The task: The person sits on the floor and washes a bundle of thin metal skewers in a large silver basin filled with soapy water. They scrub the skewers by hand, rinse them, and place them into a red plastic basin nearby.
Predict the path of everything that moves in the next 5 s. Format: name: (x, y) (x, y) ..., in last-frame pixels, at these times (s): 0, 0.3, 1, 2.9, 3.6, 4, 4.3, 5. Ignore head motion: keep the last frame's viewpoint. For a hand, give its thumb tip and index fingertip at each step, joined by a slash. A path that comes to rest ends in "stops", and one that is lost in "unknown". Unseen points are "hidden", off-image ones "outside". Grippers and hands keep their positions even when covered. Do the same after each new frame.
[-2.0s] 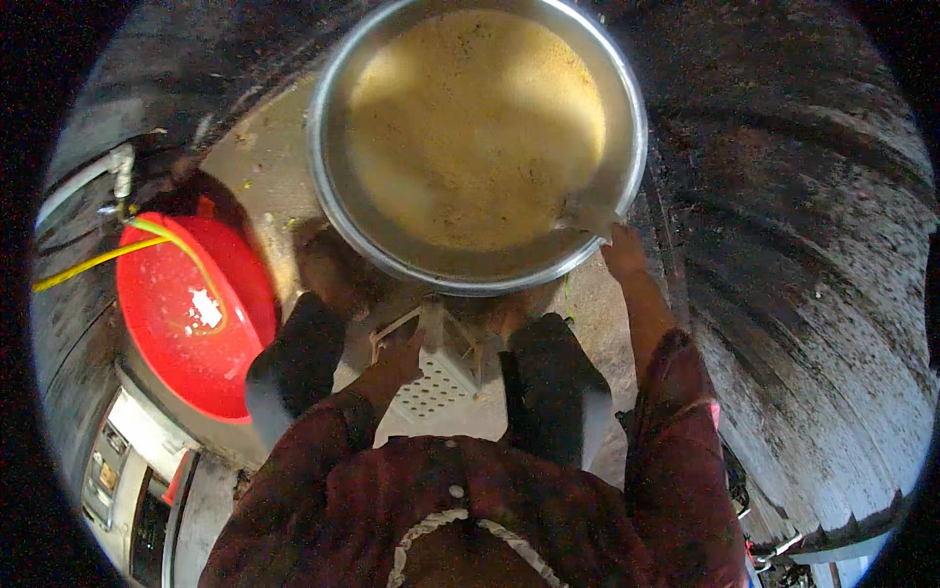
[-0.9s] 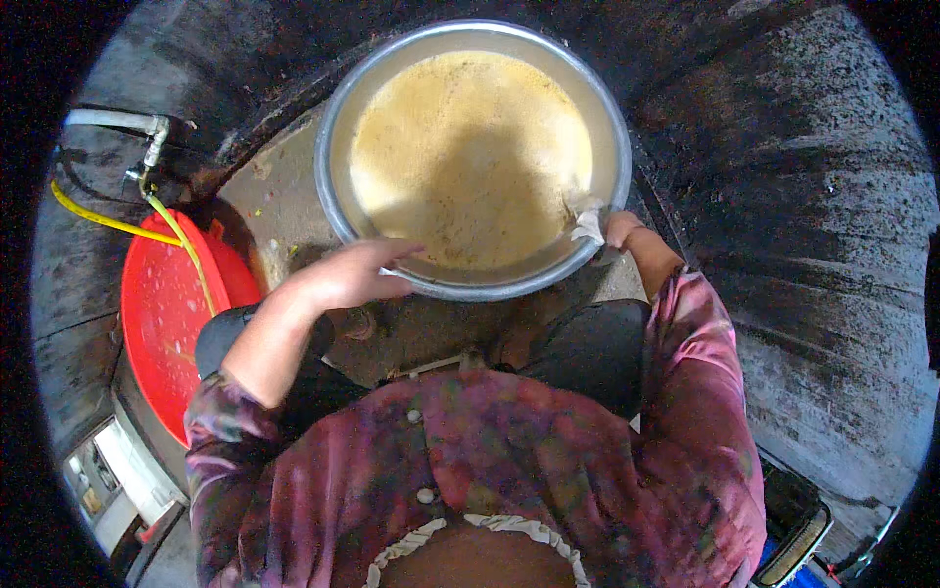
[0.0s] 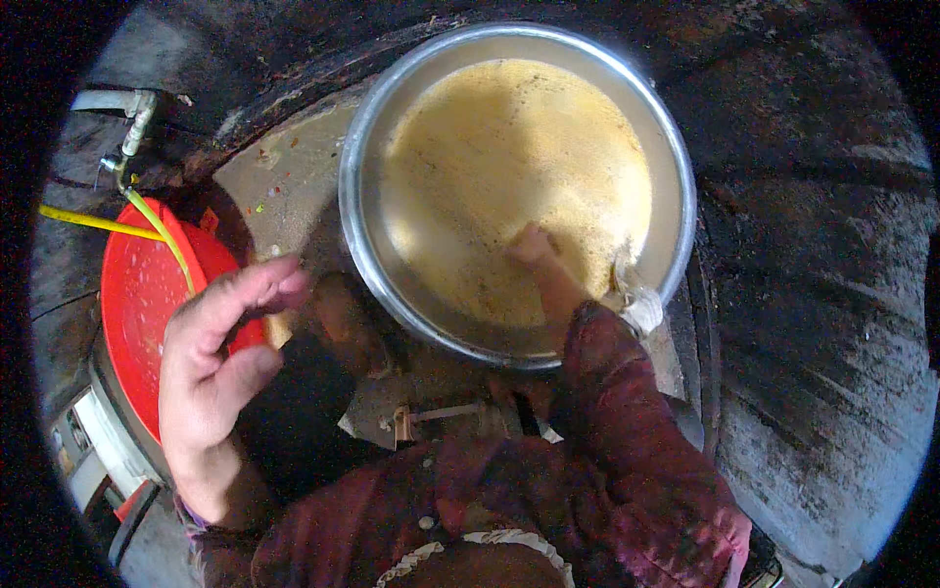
left hand: (280, 355)/(283, 263) (276, 313)/(292, 232) (312, 305)/(333, 231) unknown
right hand: (505, 250)/(522, 233) (508, 261)/(517, 251) (544, 243)/(543, 236) (568, 266)/(565, 270) (644, 193)/(645, 196) (595, 203)/(594, 204) (587, 212)/(580, 210) (588, 209)/(587, 210)

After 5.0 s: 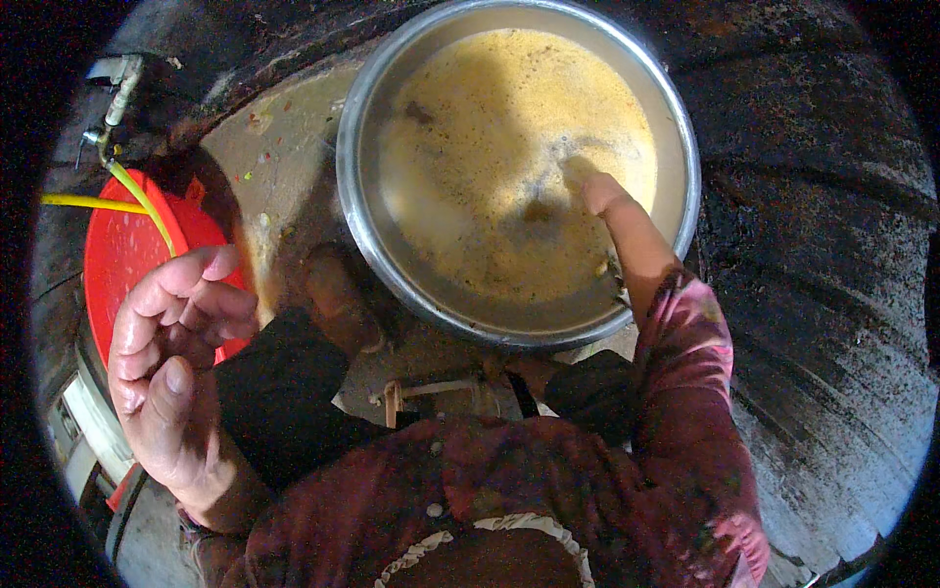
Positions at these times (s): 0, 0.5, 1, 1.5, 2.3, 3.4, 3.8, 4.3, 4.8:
left hand: (170, 371)/(189, 257) (173, 368)/(197, 253) (172, 362)/(201, 247) (196, 359)/(217, 259) (206, 361)/(227, 257) (246, 326)/(260, 240) (262, 310)/(275, 230) (313, 257)/(327, 213) (356, 250)/(356, 212)
right hand: (586, 187)/(585, 187) (579, 211)/(573, 214) (590, 192)/(593, 185) (506, 192)/(533, 176) (486, 235)/(499, 224) (539, 183)/(540, 196) (525, 204)/(534, 196) (519, 215)/(528, 195) (533, 207)/(539, 202)

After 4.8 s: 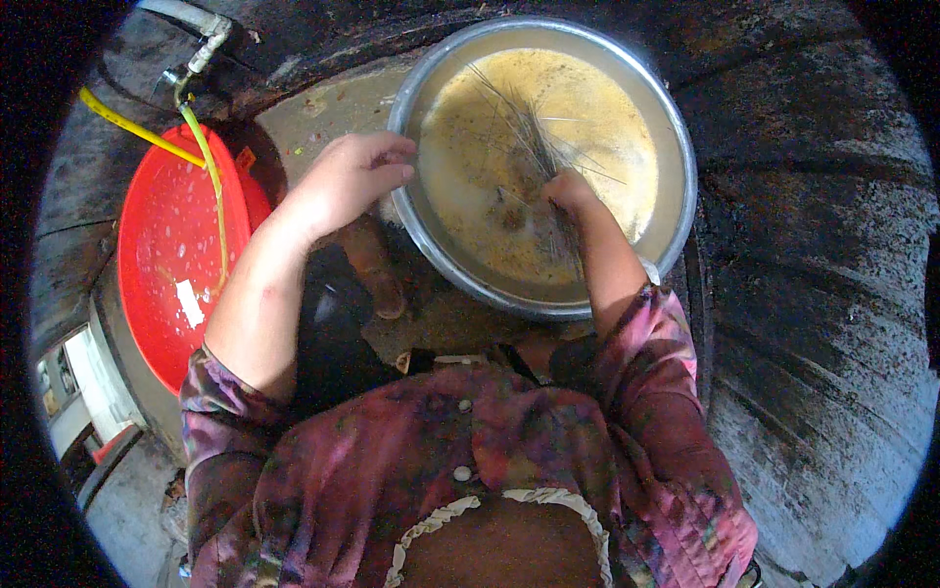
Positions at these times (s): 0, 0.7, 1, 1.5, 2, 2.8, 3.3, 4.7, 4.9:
bundle of thin metal skewers: (552, 179) (544, 194) (529, 202) (520, 210) (509, 208) (495, 218) stops
left hand: (406, 172)/(408, 151) (523, 184)/(526, 193) (532, 198)/(534, 211) (494, 184)/(508, 202) (506, 193)/(516, 208) (507, 189)/(509, 205) (500, 195)/(501, 202) (505, 193)/(511, 204) (501, 199)/(509, 206)
right hand: (544, 196)/(550, 193) (540, 211)/(542, 203) (516, 221)/(524, 212) (510, 225)/(514, 212) (502, 230)/(498, 218) (494, 239)/(498, 233) (545, 227)/(540, 231) (496, 222)/(501, 218) (500, 221)/(496, 215)

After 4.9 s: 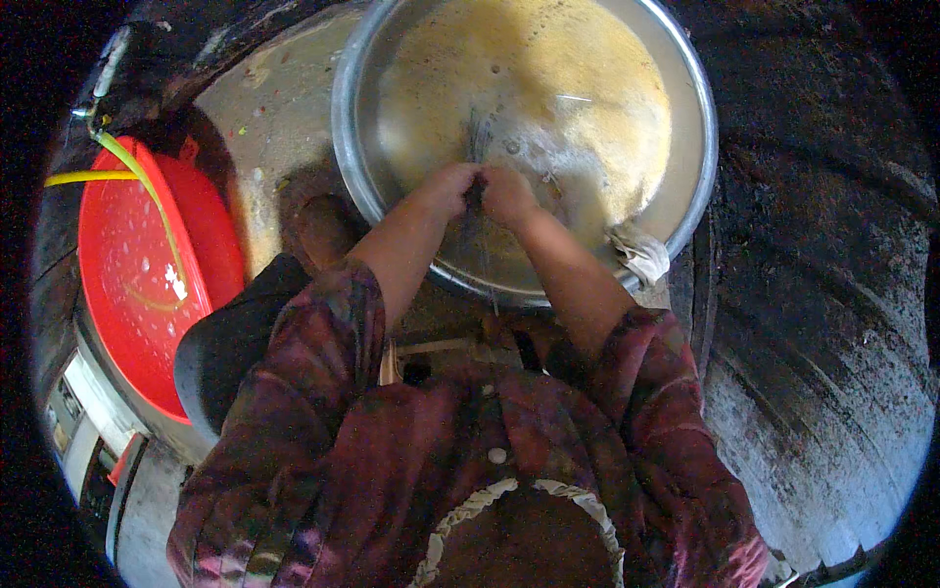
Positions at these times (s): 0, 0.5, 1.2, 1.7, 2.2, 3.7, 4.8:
bundle of thin metal skewers: (476, 191) (473, 186) (486, 205) (520, 210) (539, 229) (644, 332) (657, 316)
left hand: (488, 162)/(497, 170) (490, 167)/(484, 173) (506, 198)/(507, 208) (527, 221)/(531, 219) (561, 285)/(559, 286) (542, 155)/(503, 40) (568, 91)/(597, 117)
right hand: (487, 189)/(483, 181) (573, 179)/(565, 183) (502, 173)/(496, 183) (497, 193)/(504, 192) (518, 188)/(518, 199) (648, 310)/(627, 293) (658, 282)/(643, 261)

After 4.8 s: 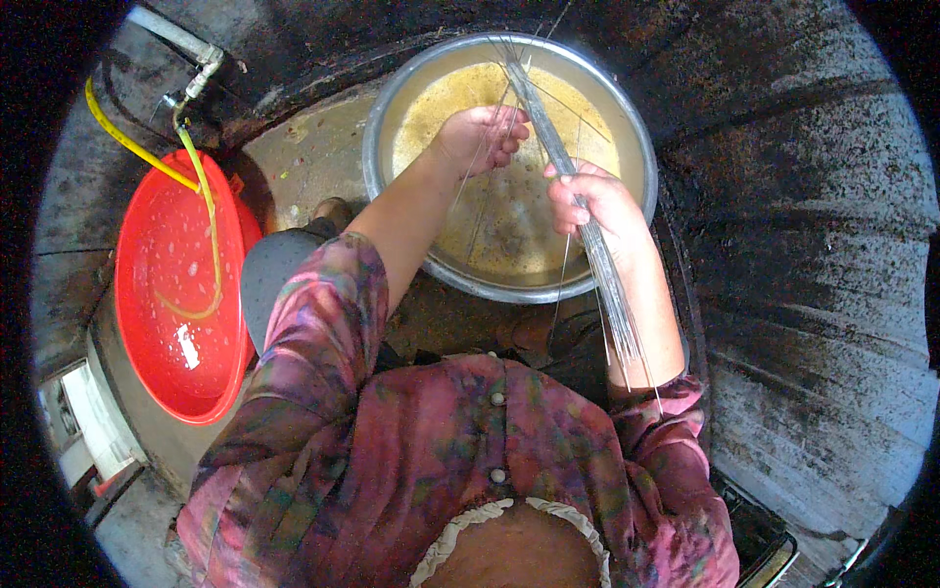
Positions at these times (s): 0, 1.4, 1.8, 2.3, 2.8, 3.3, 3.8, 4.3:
bundle of thin metal skewers: (579, 209) (575, 223) (584, 218) (570, 140) (536, 152) (504, 175) (478, 192) (475, 187)
left hand: (502, 105)/(523, 118) (491, 132)/(488, 134) (500, 138)/(503, 143) (564, 158)/(566, 151) (533, 182)/(543, 162) (511, 188)/(514, 159) (483, 209)/(482, 198) (492, 161)/(484, 181)
right hand: (568, 181)/(555, 172) (562, 206)/(554, 198) (579, 184)/(575, 179) (563, 128)/(561, 124) (528, 154)/(525, 148) (512, 169)/(507, 156) (481, 197)/(477, 183) (471, 224)/(480, 198)

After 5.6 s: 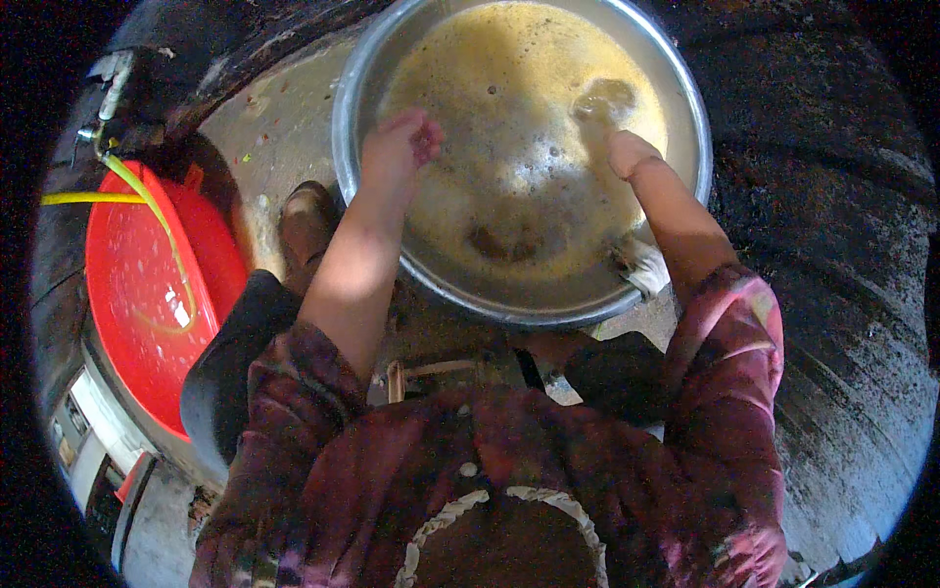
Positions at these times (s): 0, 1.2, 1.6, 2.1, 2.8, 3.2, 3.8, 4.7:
bundle of thin metal skewers: hidden (529, 205) (533, 212) (545, 214) (651, 187) (683, 160) (725, 199) (659, 204)
bundle of thin metal skewers: hidden hidden hidden (423, 186) (476, 150) (490, 125) (477, 127) (537, 129)
left hand: (415, 119)/(422, 115) (501, 218)/(502, 210) (511, 190)/(521, 179) (461, 207)/(458, 198) (500, 158)/(500, 152) (510, 134)/(513, 128) (461, 150)/(453, 143) (550, 160)/(537, 159)
right hand: (617, 151)/(613, 149) (570, 213)/(566, 214) (575, 226)/(572, 225) (605, 236)/(601, 236) (686, 236)/(685, 230) (707, 224)/(709, 216) (716, 255)/(713, 262) (663, 248)/(665, 250)

